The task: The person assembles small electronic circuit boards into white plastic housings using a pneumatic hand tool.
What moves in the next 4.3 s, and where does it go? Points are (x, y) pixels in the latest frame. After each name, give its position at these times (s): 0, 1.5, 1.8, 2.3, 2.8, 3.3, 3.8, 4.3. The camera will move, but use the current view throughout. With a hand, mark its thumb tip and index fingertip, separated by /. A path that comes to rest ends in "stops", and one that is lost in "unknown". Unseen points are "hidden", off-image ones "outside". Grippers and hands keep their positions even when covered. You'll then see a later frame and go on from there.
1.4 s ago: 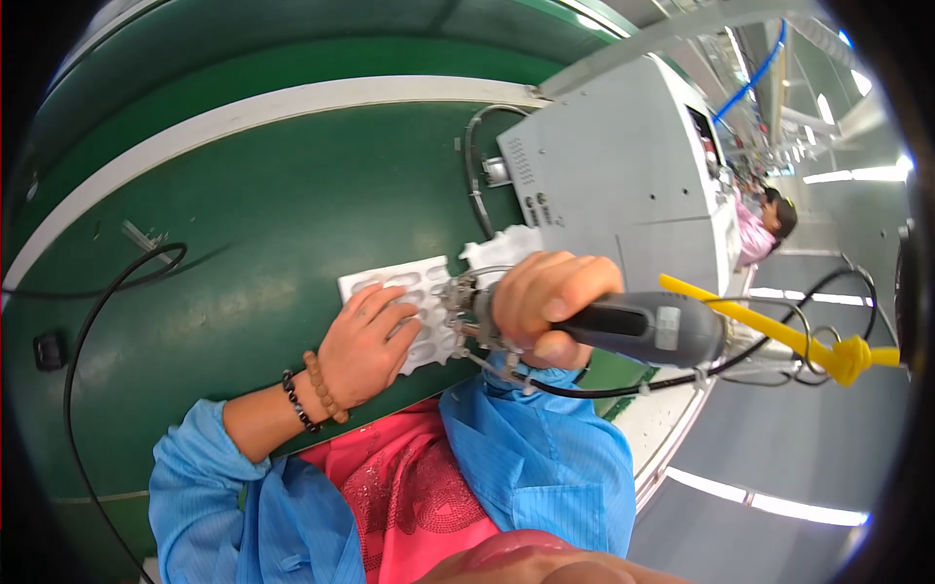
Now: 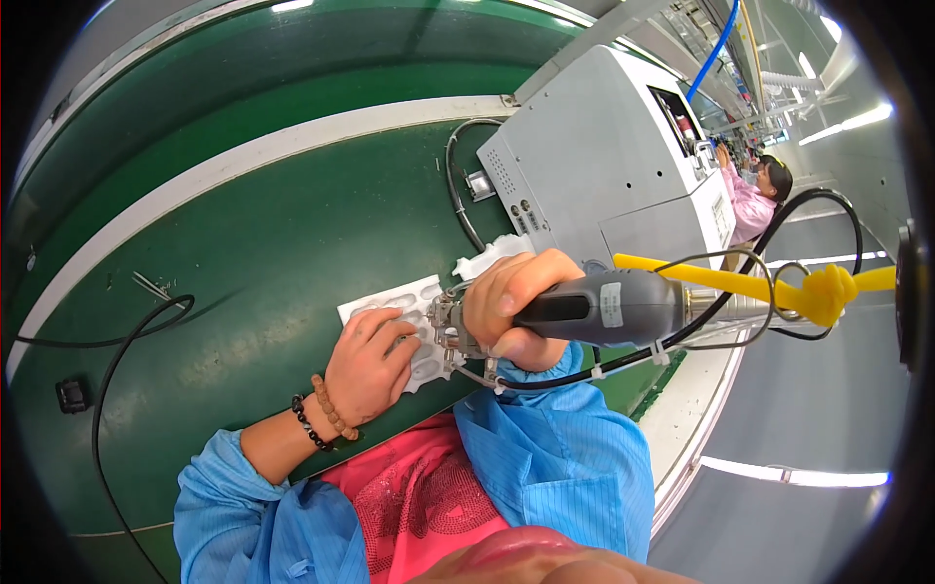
gray pneumatic screwdriver: (573, 311) (555, 323) (543, 332) (557, 300) (551, 326) stops
left hand: (404, 366)/(415, 344) (410, 364)/(419, 345) (414, 369)/(420, 345) (404, 340)/(408, 327) (409, 338)/(399, 319) (404, 338)/(404, 328) stops
right hand: (493, 355)/(508, 299) (519, 369)/(535, 306) (505, 367)/(520, 312) (588, 327)/(576, 256) (617, 352)/(602, 291) (621, 365)/(606, 308) (631, 368)/(619, 306) (622, 368)/(615, 306)

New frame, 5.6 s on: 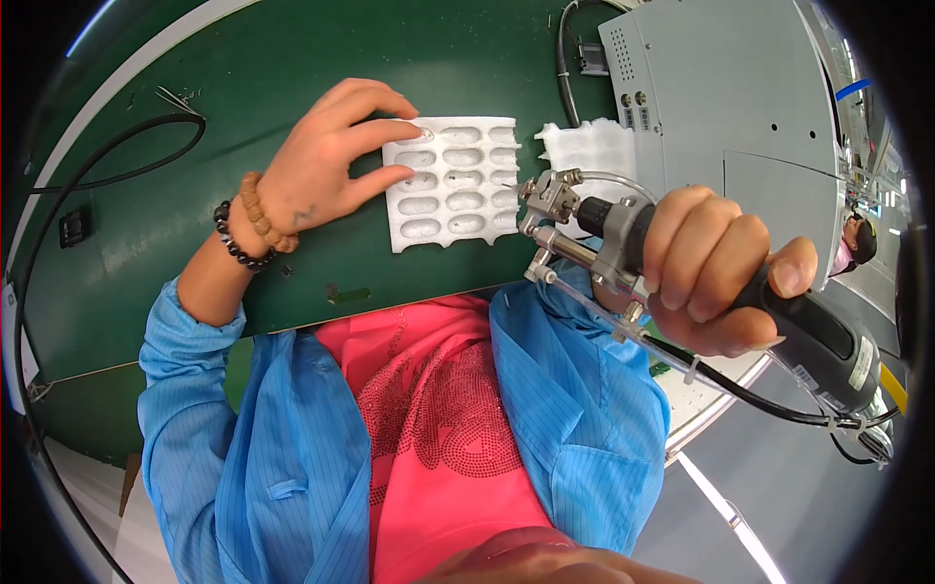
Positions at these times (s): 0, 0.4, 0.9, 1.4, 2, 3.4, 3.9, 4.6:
gray pneumatic screwdriver: (716, 277) (712, 281) (707, 300) (724, 304) (726, 278) (718, 272) (723, 276) (714, 263)
small circuit board assembly with black battery: (592, 58) (592, 58) (572, 64) (541, 75) (439, 104) (444, 141) (468, 121) (476, 165)
left hand: (397, 172)/(413, 134) (468, 124)/(481, 102) (599, 74)/(595, 41) (538, 119)/(564, 56) (409, 94)/(450, 68) (459, 175)/(437, 153) (446, 133)/(446, 107) (454, 180)/(459, 156)
right hand: (762, 369)/(787, 290) (753, 370)/(787, 292) (720, 397)/(749, 323) (769, 342)/(723, 292) (760, 360)/(763, 238) (738, 408)/(757, 252) (773, 418)/(797, 282) (773, 444)/(812, 294)

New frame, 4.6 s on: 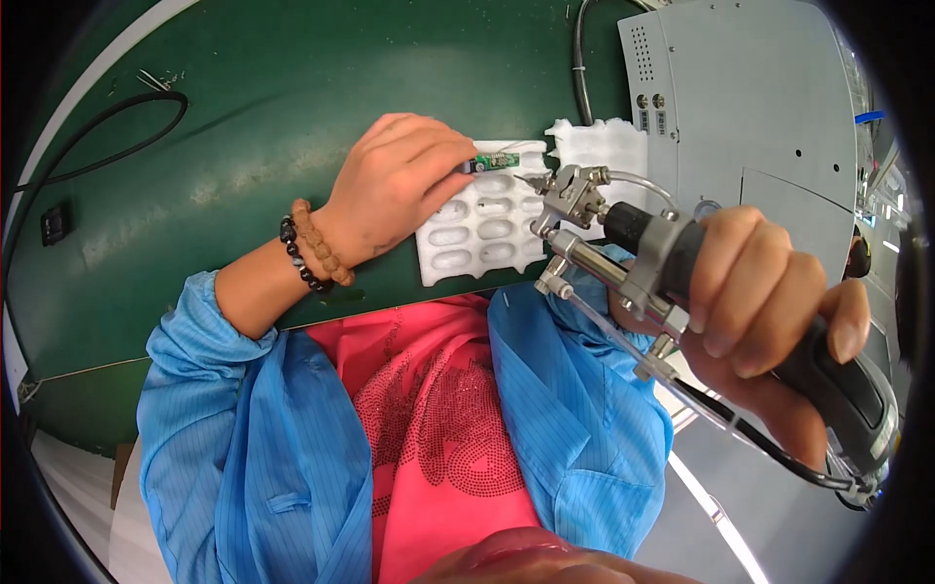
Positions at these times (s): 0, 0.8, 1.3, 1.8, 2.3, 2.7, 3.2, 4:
gray pneumatic screwdriver: (745, 304) (677, 244) (675, 235) (681, 238) (674, 230) (699, 212) (701, 206) (677, 190)
right hand: (777, 485)/(843, 359) (727, 504)/(732, 323) (742, 497)/(728, 301) (763, 493)/(770, 302) (750, 477)/(747, 295) (757, 419)/(785, 277) (778, 416)/(787, 245) (788, 447)/(772, 186)

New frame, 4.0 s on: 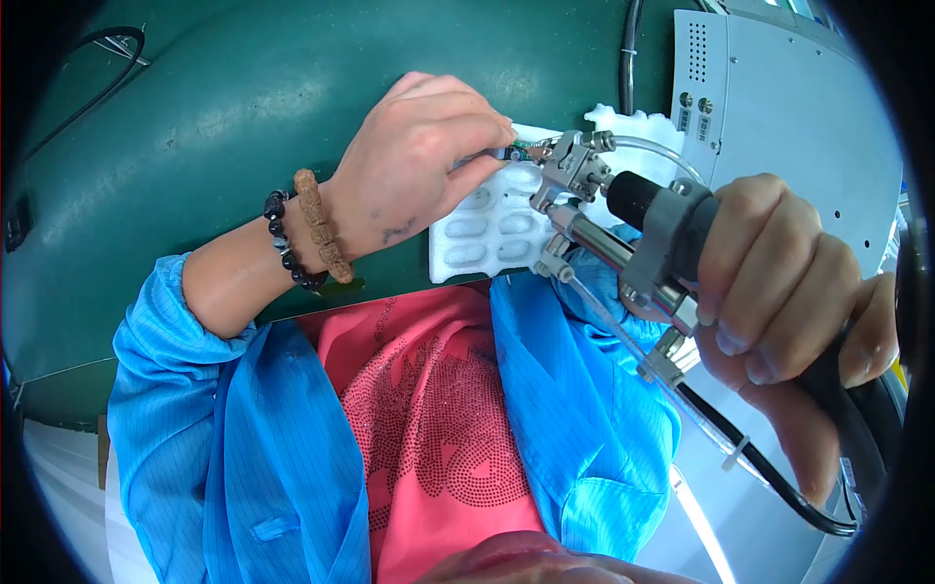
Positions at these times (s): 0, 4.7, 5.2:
gray pneumatic screwdriver: (765, 283) (733, 323) (741, 340)
right hand: (776, 500)/(853, 403) (738, 515)/(809, 454) (755, 501)/(801, 459)

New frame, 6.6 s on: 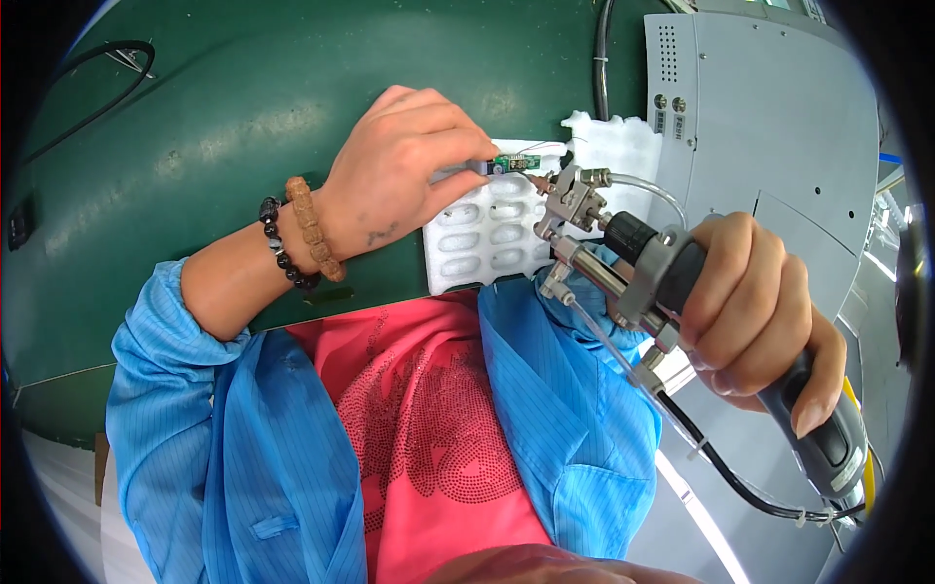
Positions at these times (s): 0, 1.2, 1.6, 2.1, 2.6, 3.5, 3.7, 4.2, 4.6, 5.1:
gray pneumatic screwdriver: (730, 314) (733, 329) (761, 338) (782, 298) (781, 290) (758, 382) (735, 377) (723, 377) (727, 373) (735, 394)
small circuit board assembly with black battery: (505, 164) (513, 147) (514, 117) (620, 130) (605, 125) (470, 49) (405, 65) (399, 72) (405, 73) (607, 29)
white foam tray with oval pockets: (486, 216) (494, 175) (476, 170) stops
left hand: (470, 181)/(484, 158) (454, 163)/(488, 134) (483, 144)/(498, 104) (526, 138)/(664, 89) (514, 122)/(650, 89) (448, 76)/(450, 22) (375, 90)/(381, 56) (345, 117)/(378, 97) (370, 115)/(392, 89) (614, 53)/(592, 31)
right hand: (745, 413)/(793, 442) (748, 483)/(808, 439) (697, 340)/(781, 303) (700, 228)/(725, 145) (664, 196)/(739, 192) (714, 488)/(776, 374) (739, 500)/(764, 422) (739, 505)/(749, 436) (741, 500)/(751, 429) (747, 503)/(748, 433)

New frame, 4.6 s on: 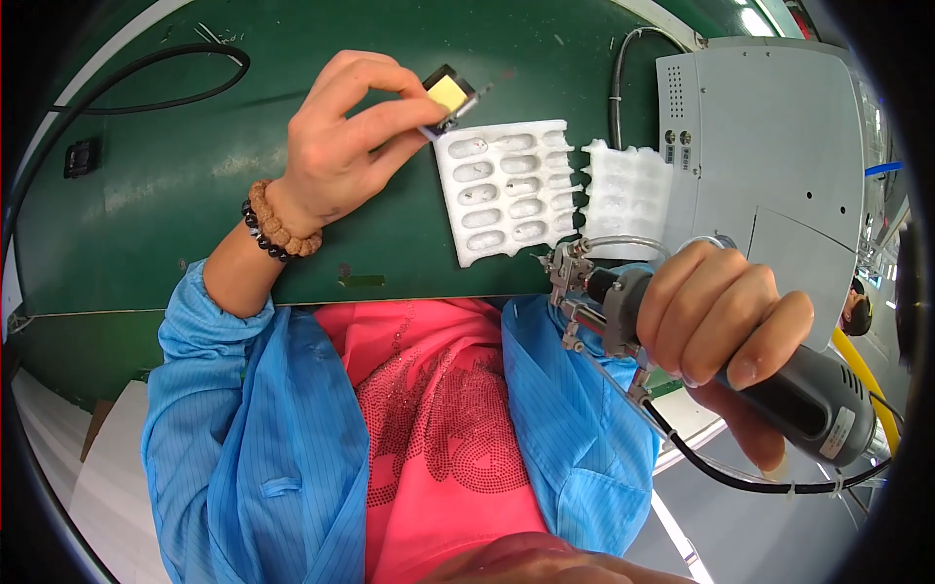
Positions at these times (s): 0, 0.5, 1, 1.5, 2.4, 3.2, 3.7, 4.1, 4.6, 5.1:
gray pneumatic screwdriver: (719, 340) (730, 363) (732, 343) (723, 321) (785, 283) (777, 305) (744, 267) (730, 256) (753, 280) (752, 297)
small circuit board assembly with black battery: (449, 99) (620, 71) (639, 87) stops
left hand: (419, 129)/(439, 107) (622, 89)/(605, 72) (498, 162)/(509, 138) (470, 186)/(478, 176) (475, 189)/(479, 180) stops
right hand: (749, 482)/(745, 382) (755, 487)/(745, 394) (761, 478)/(751, 384) (751, 442)/(743, 353) (842, 376)/(841, 313) (823, 470)/(859, 345) (796, 451)/(832, 279) (773, 420)/(797, 259) (710, 366)/(739, 245) (714, 392)/(728, 313)

